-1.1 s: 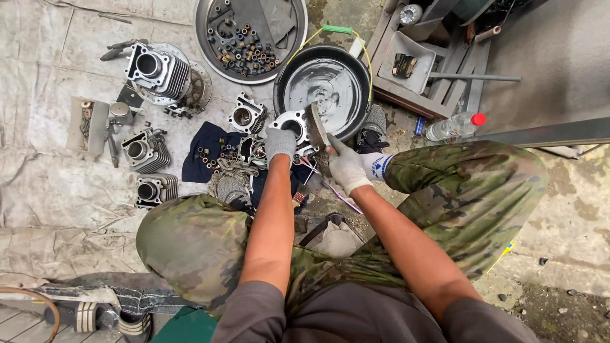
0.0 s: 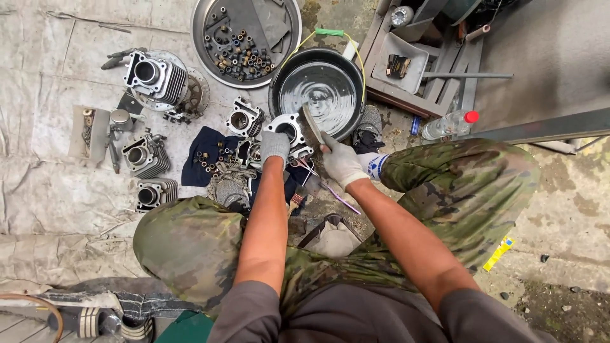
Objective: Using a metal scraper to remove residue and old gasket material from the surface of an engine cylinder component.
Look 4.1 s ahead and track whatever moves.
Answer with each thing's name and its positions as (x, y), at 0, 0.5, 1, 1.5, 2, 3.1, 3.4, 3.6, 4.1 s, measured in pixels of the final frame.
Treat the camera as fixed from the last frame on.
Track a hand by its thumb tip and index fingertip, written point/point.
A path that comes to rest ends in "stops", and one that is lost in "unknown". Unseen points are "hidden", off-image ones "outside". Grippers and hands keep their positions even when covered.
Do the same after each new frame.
wooden-handled scraping brush: (315, 130) (312, 131) (317, 141) (319, 140) (327, 141) (319, 148) (313, 134) (320, 143) (314, 133)
right hand: (317, 149)/(315, 134) (316, 151)/(313, 137) (325, 164)/(322, 147) (331, 167)/(324, 147) (338, 165)/(333, 148) (334, 170)/(329, 153) (319, 159)/(314, 141) (329, 162)/(323, 145) (319, 152)/(316, 136)

